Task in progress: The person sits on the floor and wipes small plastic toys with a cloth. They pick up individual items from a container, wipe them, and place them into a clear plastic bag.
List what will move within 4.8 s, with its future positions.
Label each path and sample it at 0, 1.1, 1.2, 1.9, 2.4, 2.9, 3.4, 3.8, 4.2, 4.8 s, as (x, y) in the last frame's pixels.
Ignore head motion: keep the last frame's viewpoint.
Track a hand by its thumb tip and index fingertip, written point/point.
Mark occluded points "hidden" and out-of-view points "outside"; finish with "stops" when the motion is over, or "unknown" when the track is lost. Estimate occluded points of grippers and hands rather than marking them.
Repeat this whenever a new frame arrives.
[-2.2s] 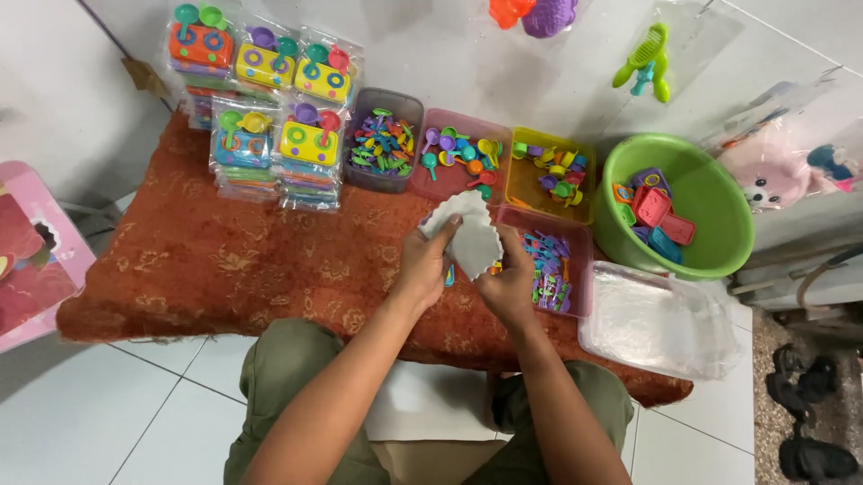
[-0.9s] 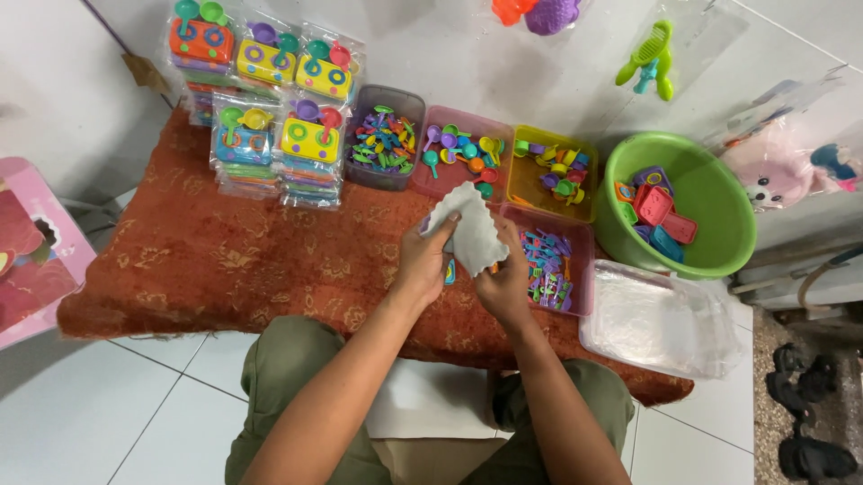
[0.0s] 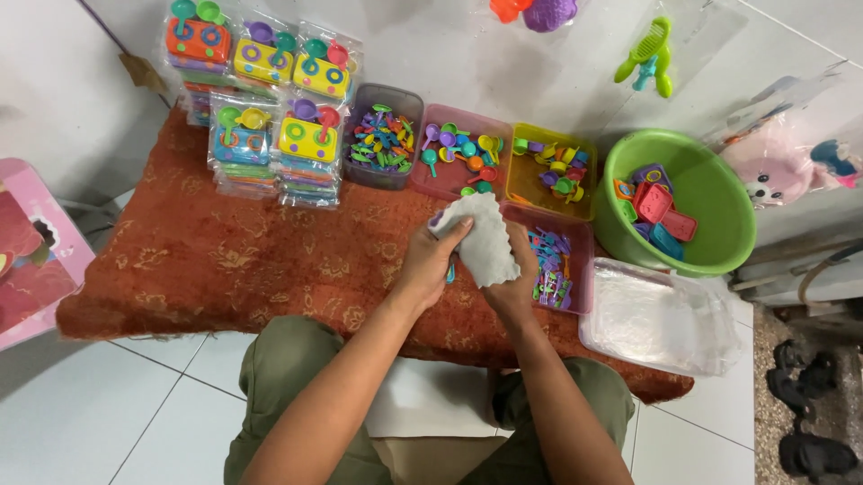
purple and white cloth: (481, 237) (480, 243) (483, 242) (489, 240) (475, 251) (452, 239) (475, 267) (461, 268) (464, 232) (486, 227)
small red toy pot: hidden hidden (486, 221) (476, 231) (471, 227) (440, 233) (476, 234) (471, 231) (454, 237) (454, 210)
left hand: (476, 219)/(469, 214) (473, 230)/(473, 206) (461, 227)/(455, 195) (477, 241)/(485, 211) (471, 220)/(472, 223) (446, 213)/(445, 241) (478, 234)/(485, 216) (474, 223)/(480, 215) (456, 221)/(458, 243) (450, 208)/(443, 197)
right hand: (470, 246)/(486, 228) (484, 232)/(489, 226) (482, 229)/(490, 226) (490, 241)/(477, 228) (476, 251)/(462, 253) (461, 256)/(453, 252) (482, 233)/(477, 242) (490, 244)/(478, 233) (477, 247)/(472, 249) (503, 239)/(500, 231)

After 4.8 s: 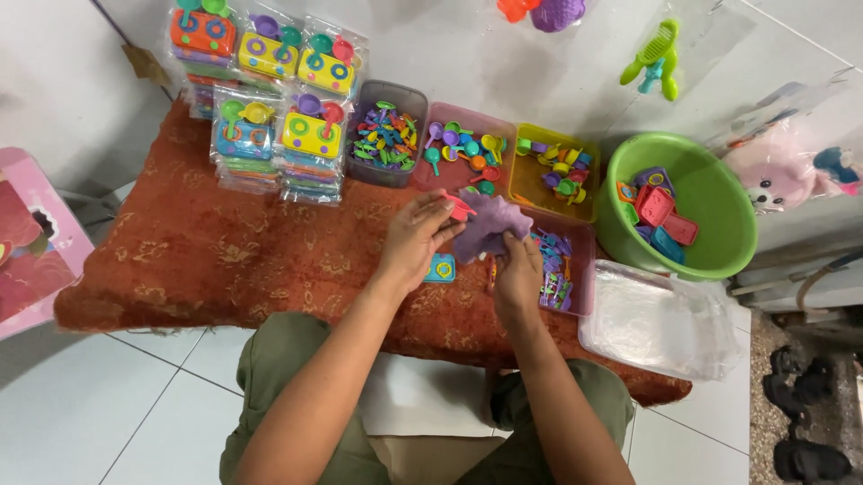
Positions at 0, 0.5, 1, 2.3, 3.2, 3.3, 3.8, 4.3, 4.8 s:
purple and white cloth: (489, 225) (492, 234) (498, 233) (476, 242) (495, 227) (485, 226) (494, 254) (483, 244) (472, 240)
small red toy pot: (458, 207) (480, 224) (479, 238) (459, 215) (470, 232) (467, 232) (481, 241) (464, 242) (449, 243)
left hand: (455, 205)/(447, 194) (483, 229)/(484, 222) (478, 243)/(478, 233) (464, 231)/(465, 221) (478, 244)/(477, 220) (476, 240)/(463, 197) (483, 248)/(494, 230) (469, 218)/(470, 225) (454, 215)/(455, 245)
right hand: (506, 238)/(503, 230) (481, 246)/(478, 247) (482, 237)/(489, 252) (485, 236)/(472, 251) (517, 232)/(496, 234) (500, 231)/(483, 236) (514, 226)/(492, 222) (494, 242)/(485, 208) (483, 243)/(464, 224)

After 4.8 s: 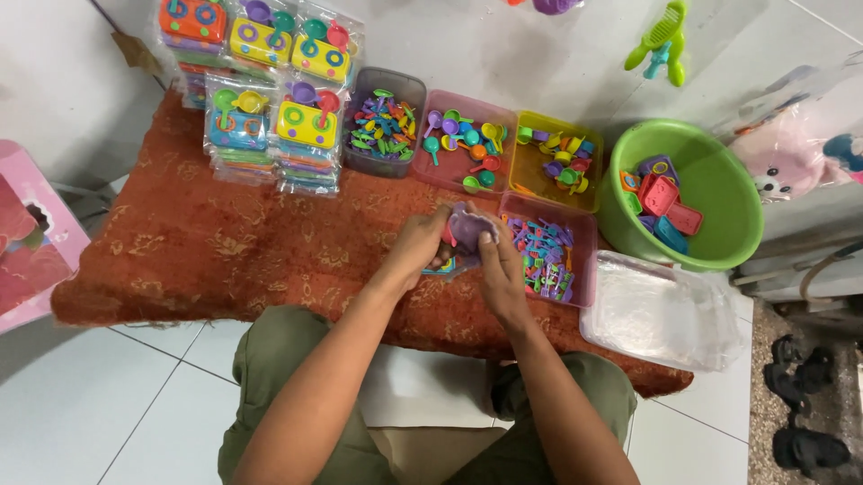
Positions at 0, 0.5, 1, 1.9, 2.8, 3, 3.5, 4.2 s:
purple and white cloth: (471, 232) (479, 227) (520, 222) (421, 215) (399, 201) (404, 195) (462, 211) (502, 214)
small red toy pot: (448, 234) (460, 211) (440, 224) hidden hidden (429, 230) hidden hidden
small purple toy pan: (449, 127) (449, 127) (449, 127) (449, 127) (455, 131) (456, 131) (466, 201) hidden
left hand: (452, 206)/(454, 237) (461, 200)/(463, 212) (450, 222)/(440, 218) (409, 183)/(416, 188) (389, 193)/(396, 191) (391, 186)/(398, 184) (456, 204)/(457, 187) (500, 207)/(500, 199)
right hand: (483, 235)/(463, 215) (493, 227)/(482, 199) (540, 207)/(521, 200) (482, 167)/(485, 161) (472, 143)/(471, 137) (467, 146)/(472, 141) (480, 213)/(482, 217) (520, 201)/(521, 196)

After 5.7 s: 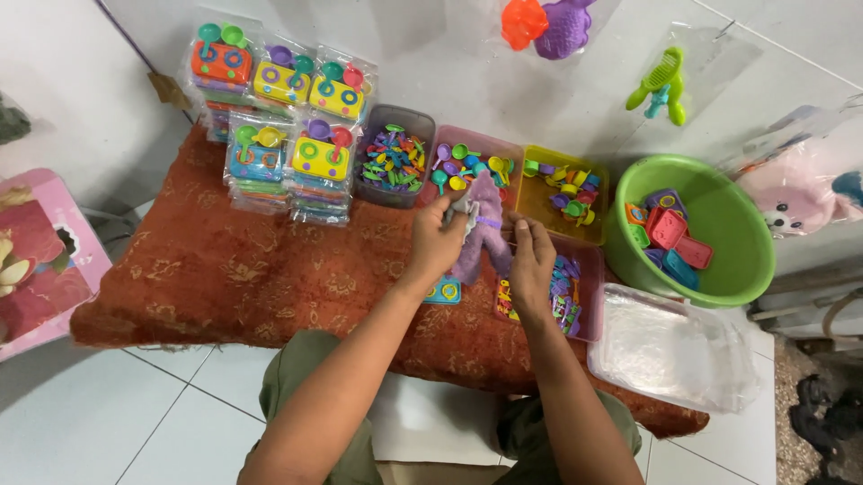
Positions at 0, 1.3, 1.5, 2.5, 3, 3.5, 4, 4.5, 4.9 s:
left hand: (468, 212)/(476, 195) (454, 215)/(464, 194) (470, 221)/(476, 201) (471, 230)/(482, 216) (467, 229)/(482, 212) (467, 229)/(480, 213) (474, 233)/(478, 218) (477, 238)/(485, 213) (470, 226)/(484, 209)
right hand: (524, 222)/(508, 218) (506, 240)/(498, 226) (494, 234)/(494, 229) (492, 235)/(485, 237) (482, 244)/(483, 239) (484, 240)/(482, 241) (491, 234)/(489, 234) (493, 236)/(493, 236) (492, 232)/(489, 229)

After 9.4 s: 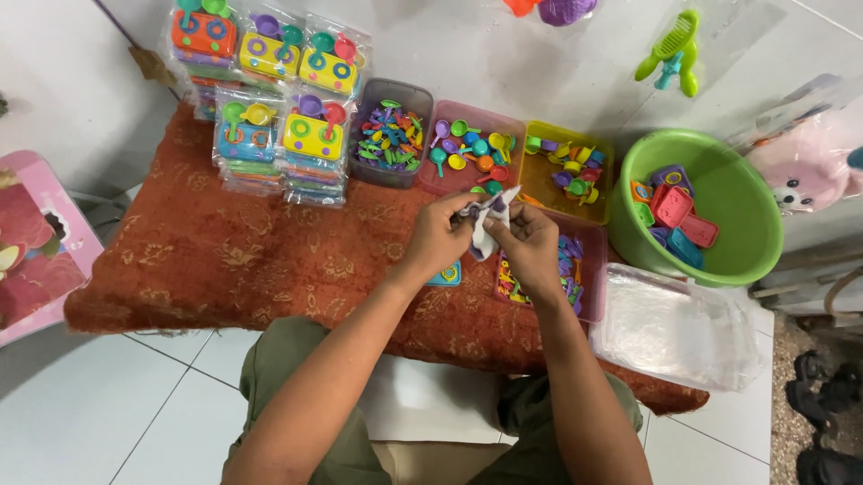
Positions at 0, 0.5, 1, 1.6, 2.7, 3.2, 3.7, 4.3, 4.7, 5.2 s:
purple and white cloth: (488, 220) (478, 211) (480, 212) (471, 209) (429, 193) (339, 148) (241, 142) (273, 144) (391, 180) (456, 196)
small purple toy pan: hidden hidden hidden hidden (473, 221) (452, 255) (448, 253) (442, 251) (436, 249) hidden
small green toy spoon: hidden hidden hidden hidden hidden hidden hidden hidden (415, 169) (452, 208)
left hand: (477, 213)/(493, 192) (469, 200)/(461, 202) (462, 206)/(471, 201) (460, 197)/(458, 193) (385, 167)/(404, 159) (325, 165)/(320, 150) (221, 136)/(238, 135) (221, 138)/(248, 134) (377, 170)/(386, 162) (443, 193)/(465, 184)
right hand: (485, 220)/(493, 219) (487, 212)/(486, 217) (482, 217)/(485, 228) (483, 221)/(478, 216) (475, 219)/(482, 216) (453, 236)/(458, 225) (394, 147)/(393, 146) (398, 137)/(402, 139) (424, 156)/(423, 144) (460, 218)/(451, 207)

